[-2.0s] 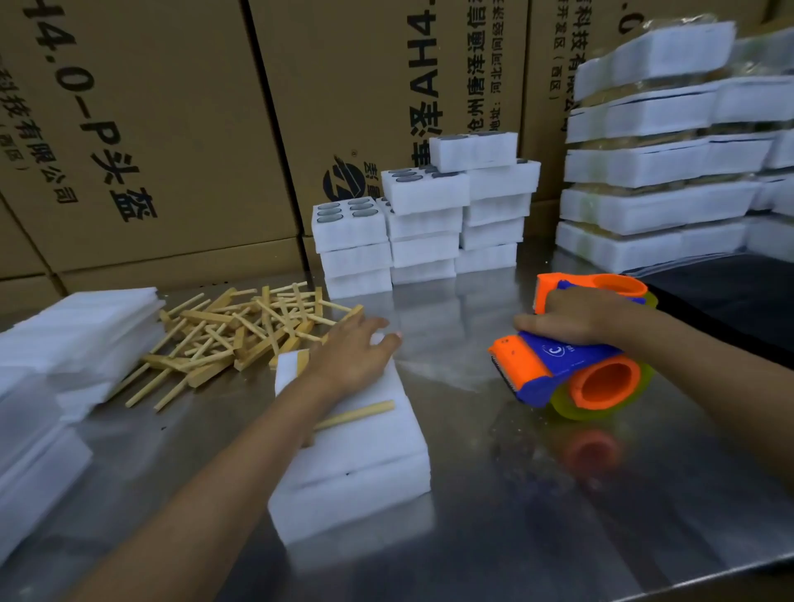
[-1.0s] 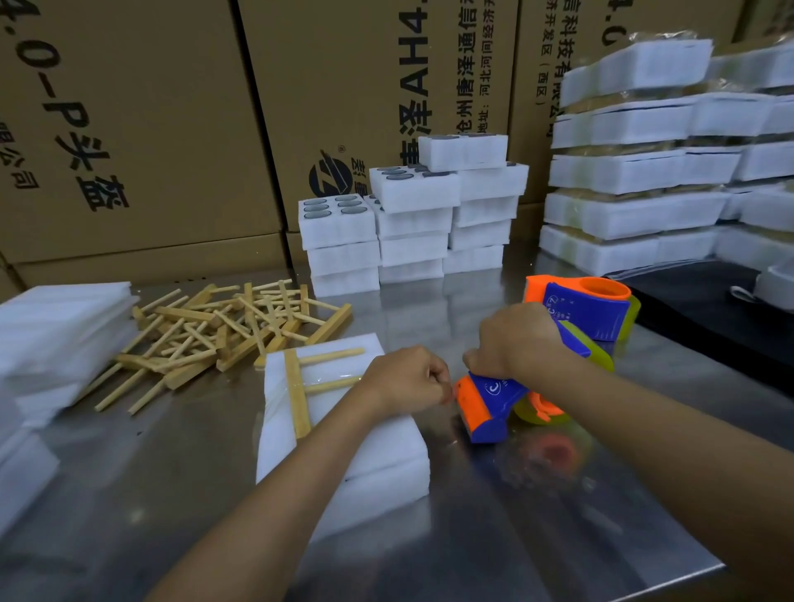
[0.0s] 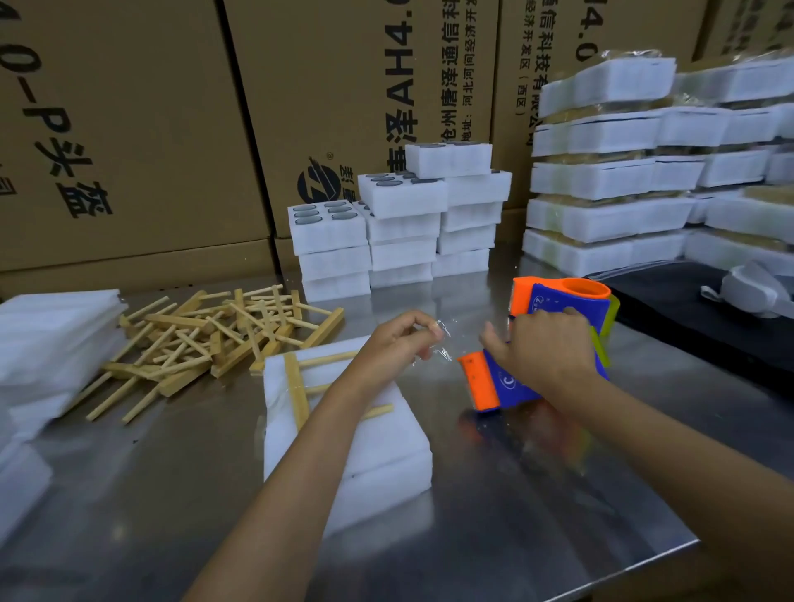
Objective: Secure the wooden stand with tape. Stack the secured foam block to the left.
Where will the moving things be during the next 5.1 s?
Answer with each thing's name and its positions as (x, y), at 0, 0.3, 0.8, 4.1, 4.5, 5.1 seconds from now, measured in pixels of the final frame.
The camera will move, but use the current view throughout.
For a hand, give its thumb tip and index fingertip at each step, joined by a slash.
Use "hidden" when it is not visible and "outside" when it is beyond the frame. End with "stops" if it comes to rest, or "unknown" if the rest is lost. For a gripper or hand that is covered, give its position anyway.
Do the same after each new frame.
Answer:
covered white foam block: (350, 432) (350, 432) (350, 432) outside outside outside
three-peg wooden stand: (310, 390) (310, 390) (310, 390) outside outside outside
left hand: (441, 331)/(443, 335) (434, 332)/(445, 336) (417, 339)/(447, 339) unknown
right hand: (492, 328)/(531, 354) (523, 342)/(550, 366) (448, 342)/(453, 302) outside outside (264, 336)/(256, 348)

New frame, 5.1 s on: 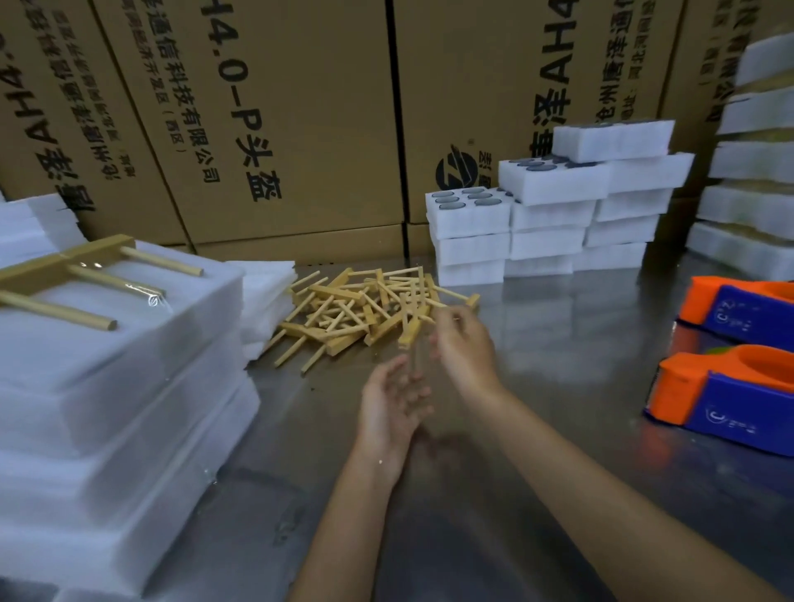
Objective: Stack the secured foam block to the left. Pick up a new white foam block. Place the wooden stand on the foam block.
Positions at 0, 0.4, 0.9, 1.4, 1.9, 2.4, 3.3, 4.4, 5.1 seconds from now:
white foam block holding cups: (468, 212) (468, 212) (477, 210) (484, 298) (499, 384) (491, 389) (498, 391) (504, 409) (504, 409)
thin white foam sheet: hidden hidden hidden (289, 274) (289, 274) (273, 273) (508, 304) (502, 373) (501, 375)
three-peg wooden stand: hidden hidden hidden hidden hidden hidden hidden (402, 298) (472, 350)
left hand: (399, 362)/(414, 357) (466, 244)/(459, 226) (461, 224)/(453, 205) (470, 347)/(453, 321) (421, 347)/(411, 334) (284, 301)/(264, 288) (403, 295)/(430, 283) (383, 274)/(386, 282) (483, 328)/(488, 315)
right hand: (437, 311)/(427, 322) (504, 338)/(502, 346) (509, 335)/(503, 343) (548, 321)/(533, 324) (524, 340)/(519, 329) (511, 337)/(508, 331) (531, 323)/(515, 333) (514, 328)/(511, 313) (518, 329)/(515, 320)

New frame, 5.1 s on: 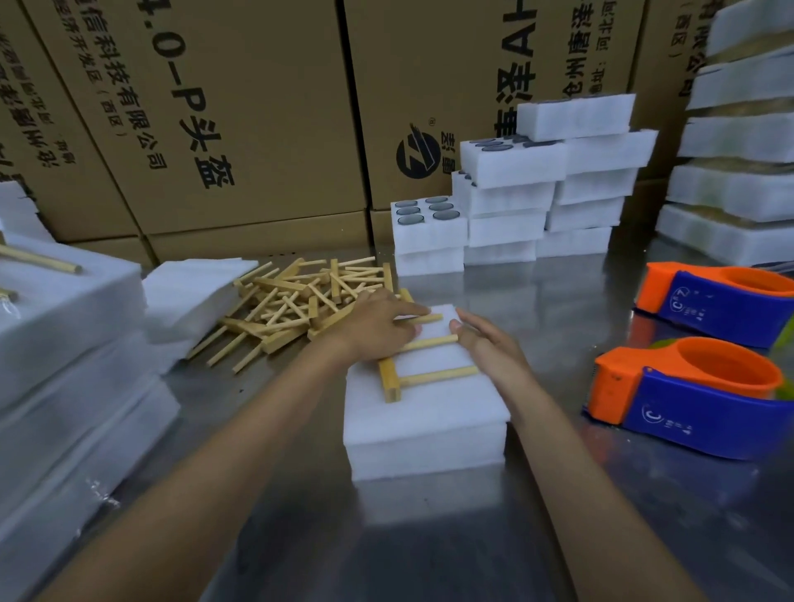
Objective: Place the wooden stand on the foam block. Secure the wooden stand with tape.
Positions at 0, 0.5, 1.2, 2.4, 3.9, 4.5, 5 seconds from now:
orange and blue tape dispenser: (689, 395) (689, 395) (707, 401) (547, 290) (567, 347) (557, 347) (569, 345)
left hand: (419, 323)/(428, 307) (521, 319)/(539, 289) (587, 363)/(610, 385) (457, 226)/(446, 248) (327, 369)/(314, 372) (328, 331)/(316, 288) (444, 325)/(432, 303)
right hand: (452, 323)/(454, 313) (704, 304)/(672, 310) (736, 347)/(719, 387) (535, 194)/(525, 247) (506, 288)/(540, 308) (499, 290)/(535, 309) (515, 283)/(543, 306)

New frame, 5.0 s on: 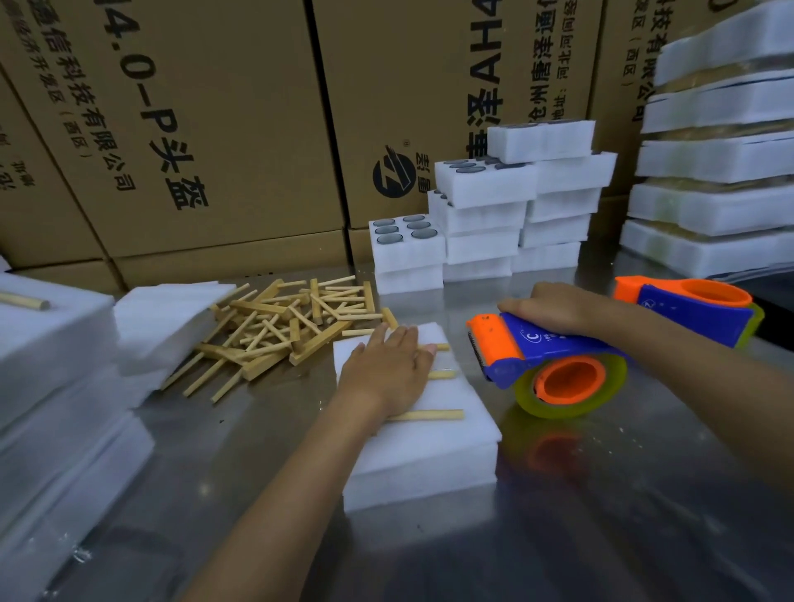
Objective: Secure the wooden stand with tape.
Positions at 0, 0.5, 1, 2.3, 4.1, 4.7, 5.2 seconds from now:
orange and blue tape dispenser: (548, 360) (650, 366) (640, 369) (600, 383) (617, 382) stops
white foam block holding cups: (416, 432) (416, 432) (416, 432) (416, 432) (414, 391) (261, 423) (192, 496)
thin white foam sheet: (413, 397) (413, 397) (413, 397) (413, 397) (410, 383) (242, 395) (175, 478)
three-peg wooden stand: (399, 379) (399, 379) (399, 379) (399, 379) (389, 381) (182, 391) (118, 481)
left hand: (428, 345)/(415, 323) (427, 351)/(425, 330) (533, 349)/(524, 369) (509, 327)/(515, 332) (353, 388)/(335, 338) unknown
right hand: (494, 301)/(522, 322) (592, 305)/(629, 317) (578, 304)/(605, 326) (579, 325)/(591, 305) (451, 369)/(448, 370) (255, 372)/(281, 382) (179, 466)/(268, 491)

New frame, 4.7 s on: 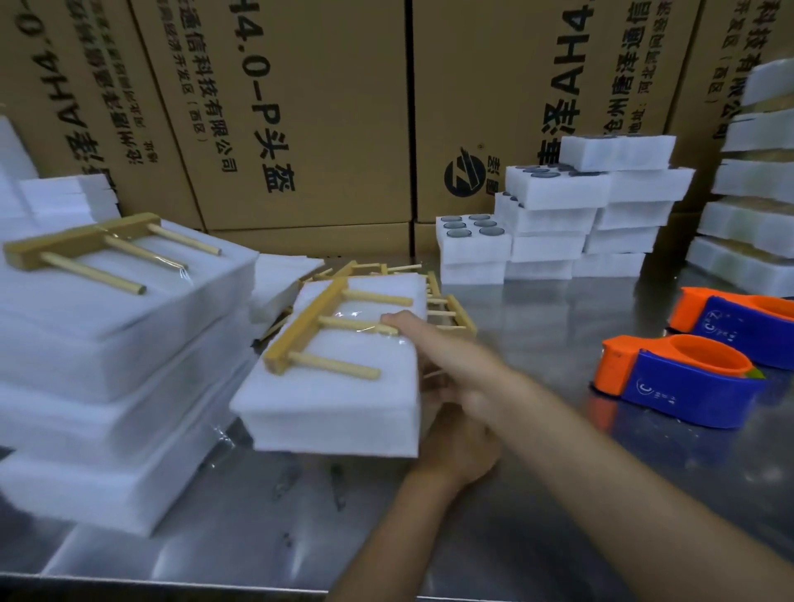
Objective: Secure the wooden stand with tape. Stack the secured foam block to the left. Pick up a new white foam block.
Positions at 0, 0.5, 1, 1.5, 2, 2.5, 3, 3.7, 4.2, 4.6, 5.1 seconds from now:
white foam block holding cups: (341, 379) (264, 434) (309, 412) stops
thin white foam sheet: (339, 348) (267, 412) (268, 404) stops
three-peg wooden stand: (325, 325) (261, 393) (250, 390) stops
white foam block holding cups: (473, 237) (473, 237) (473, 237) (477, 236) (466, 220) (458, 294) (489, 371) (482, 403) (484, 396) (497, 401) (497, 401)
thin white foam sheet: hidden hidden (276, 272) (276, 272) (276, 272) (276, 272) (276, 272) (299, 256) (433, 332) (468, 356) (469, 365)
right hand: (381, 318)/(387, 334) (307, 387)/(358, 426) (499, 338)/(492, 353) (510, 317)/(499, 332) (510, 319)/(503, 337) (533, 320)/(514, 323) (516, 348)/(522, 329) (513, 375)/(506, 339) (508, 353)/(508, 336) (524, 340)/(513, 346) (516, 353)/(508, 345)

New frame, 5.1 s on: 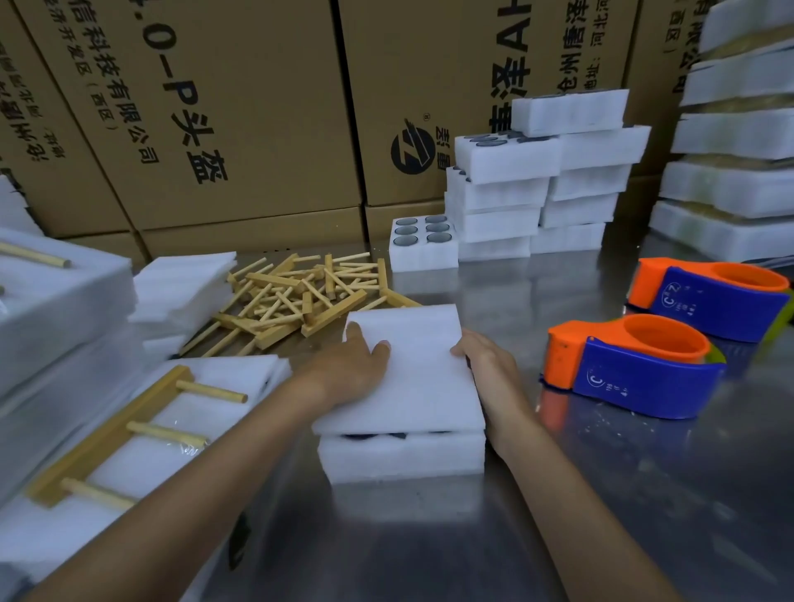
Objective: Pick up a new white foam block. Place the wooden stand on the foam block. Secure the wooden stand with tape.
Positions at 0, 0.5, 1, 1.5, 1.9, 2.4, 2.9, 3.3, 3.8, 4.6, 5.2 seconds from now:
orange and blue tape dispenser: (635, 362) (635, 362) (635, 362) (635, 362) (635, 362) (635, 362) (663, 352) (650, 332) (616, 342) (582, 380) (569, 376)
thin white foam sheet: (399, 370) (432, 365) (411, 372) (414, 369) (420, 378) stops
three-peg wooden stand: (395, 299) (395, 299) (410, 300) (406, 228) (393, 303) (392, 349) (381, 348) stops
left hand: (385, 334)/(352, 314) (408, 332)/(375, 305) (397, 297)/(408, 288) (390, 232)/(385, 237) (394, 300)/(363, 325) (404, 319)/(379, 312) (521, 311)/(531, 313) (575, 314)/(595, 311) (575, 327)/(582, 336) (540, 321)/(528, 369) (511, 360)/(505, 367)
right hand: (452, 351)/(441, 344) (477, 345)/(470, 349) (465, 349)/(455, 334) (466, 347)/(456, 329) (470, 352)/(454, 340) (525, 337)/(511, 324) (709, 304)/(693, 351) (728, 275)/(674, 304) (689, 276)/(636, 315) (635, 303)/(600, 352) (619, 302)/(593, 350)

